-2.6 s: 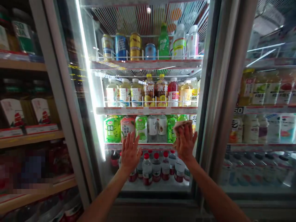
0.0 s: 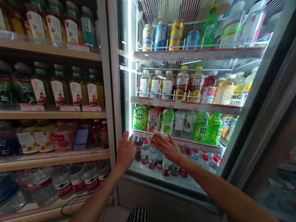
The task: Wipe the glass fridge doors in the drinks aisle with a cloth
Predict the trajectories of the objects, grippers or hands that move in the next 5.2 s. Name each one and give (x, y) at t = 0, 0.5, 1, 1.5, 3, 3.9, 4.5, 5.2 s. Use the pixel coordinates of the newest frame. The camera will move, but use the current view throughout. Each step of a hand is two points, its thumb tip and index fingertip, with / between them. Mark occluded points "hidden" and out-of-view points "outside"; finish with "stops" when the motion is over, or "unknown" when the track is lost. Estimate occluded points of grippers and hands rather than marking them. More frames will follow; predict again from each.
small beige cleaning cloth: (154, 138) (179, 144) (208, 147) (235, 153) (215, 112) (199, 103) (213, 98) (265, 64)
left hand: (134, 146)/(133, 135) (158, 148)/(159, 136) (169, 149)/(172, 137) unknown
right hand: (162, 146)/(153, 141) (185, 152)/(177, 146) (206, 156)/(203, 146) (224, 159)/(231, 151) (213, 123)/(213, 112) (201, 114)/(198, 104) (211, 111)/(210, 100) (243, 83)/(252, 68)

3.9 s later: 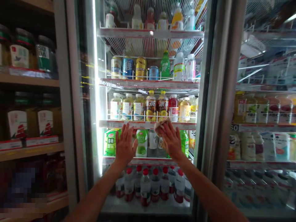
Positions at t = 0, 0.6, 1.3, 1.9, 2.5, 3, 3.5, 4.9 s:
small beige cleaning cloth: (162, 126) (172, 121) (198, 97) (153, 112) (153, 110) (144, 104) (107, 103) (141, 108)
left hand: (136, 139)/(134, 127) (137, 136)/(135, 123) (135, 136)/(135, 124) (166, 122)/(167, 110) (163, 120)/(165, 111) (152, 115)/(152, 105) (120, 106)/(115, 99) (143, 120)/(148, 111)
right hand: (165, 136)/(161, 127) (172, 132)/(169, 123) (189, 109)/(192, 98) (168, 120)/(172, 104) (176, 117)/(177, 105) (183, 115)/(184, 103) (180, 116)/(181, 105) (179, 110)/(178, 102)

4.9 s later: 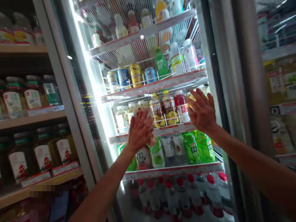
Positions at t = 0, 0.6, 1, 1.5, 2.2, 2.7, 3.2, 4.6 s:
small beige cleaning cloth: (143, 117) (166, 112) (135, 102) (119, 102) (157, 111) (122, 112) (104, 120) (156, 136)
left hand: (149, 129)/(152, 119) (164, 123)/(169, 113) (146, 112)/(141, 100) (134, 107)/(130, 98) (162, 124)/(166, 115) (137, 120)/(133, 109) (116, 121)/(109, 114) (159, 147)/(164, 140)

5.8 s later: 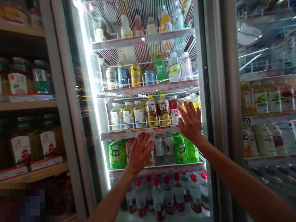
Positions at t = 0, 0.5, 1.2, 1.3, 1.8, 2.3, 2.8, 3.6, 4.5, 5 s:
small beige cleaning cloth: (146, 138) (149, 145) (139, 149) (115, 149) (137, 153) (146, 149) (130, 150) (178, 162) (171, 182) (150, 181)
left hand: (148, 150)/(152, 143) (149, 156)/(155, 149) (142, 160)/(146, 152) (126, 156)/(125, 147) (141, 164)/(144, 158) (153, 161)/(154, 151) (139, 172)/(125, 160) (164, 173)/(161, 159) (154, 188)/(152, 173) (139, 188)/(135, 174)
right hand: (179, 119)/(177, 107) (179, 119)/(177, 107) (179, 128)/(177, 117) (179, 131)/(177, 120) (180, 130)/(177, 120) (178, 134)/(175, 124) (130, 166)/(125, 155) (184, 169)/(176, 165) (178, 189)/(168, 188) (159, 188)/(150, 185)

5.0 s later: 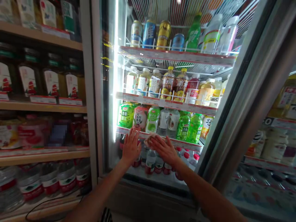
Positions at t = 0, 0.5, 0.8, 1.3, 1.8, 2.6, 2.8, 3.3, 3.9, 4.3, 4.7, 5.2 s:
small beige cleaning cloth: (151, 141) (135, 135) (128, 110) (116, 109) (123, 112) (154, 131) (170, 112) (189, 111) (213, 121) (219, 114) (203, 108) (195, 103)
left hand: (140, 142)/(139, 131) (123, 137)/(122, 126) (116, 133)/(114, 122) (107, 130)/(104, 118) (109, 128)/(106, 116) (138, 125)/(136, 113) (142, 125)/(141, 113) unknown
right hand: (157, 147)/(150, 143) (142, 142)/(134, 137) (132, 122)/(123, 113) (121, 119)/(112, 112) (128, 122)/(119, 114) (160, 138)/(152, 133) (169, 124)/(166, 115) (184, 122)/(183, 113) (203, 130)/(207, 120) (207, 122)/(213, 112) (195, 119)/(197, 109) (188, 115)/(190, 104)

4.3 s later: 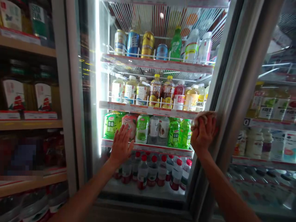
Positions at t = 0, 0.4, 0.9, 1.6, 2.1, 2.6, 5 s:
small beige cleaning cloth: (205, 120) (191, 115) (182, 110) (172, 101) (153, 100) (127, 104) hidden
left hand: (133, 140)/(132, 128) (133, 130)/(132, 117) (128, 127)/(126, 113) (125, 123)/(123, 111) (117, 125)/(115, 113) (102, 126)/(100, 115) (124, 102)/(119, 88)
right hand: (195, 128)/(200, 118) (184, 126)/(185, 116) (177, 122)/(178, 112) (166, 114)/(167, 103) (149, 113)/(148, 101) (128, 117)/(122, 106) unknown

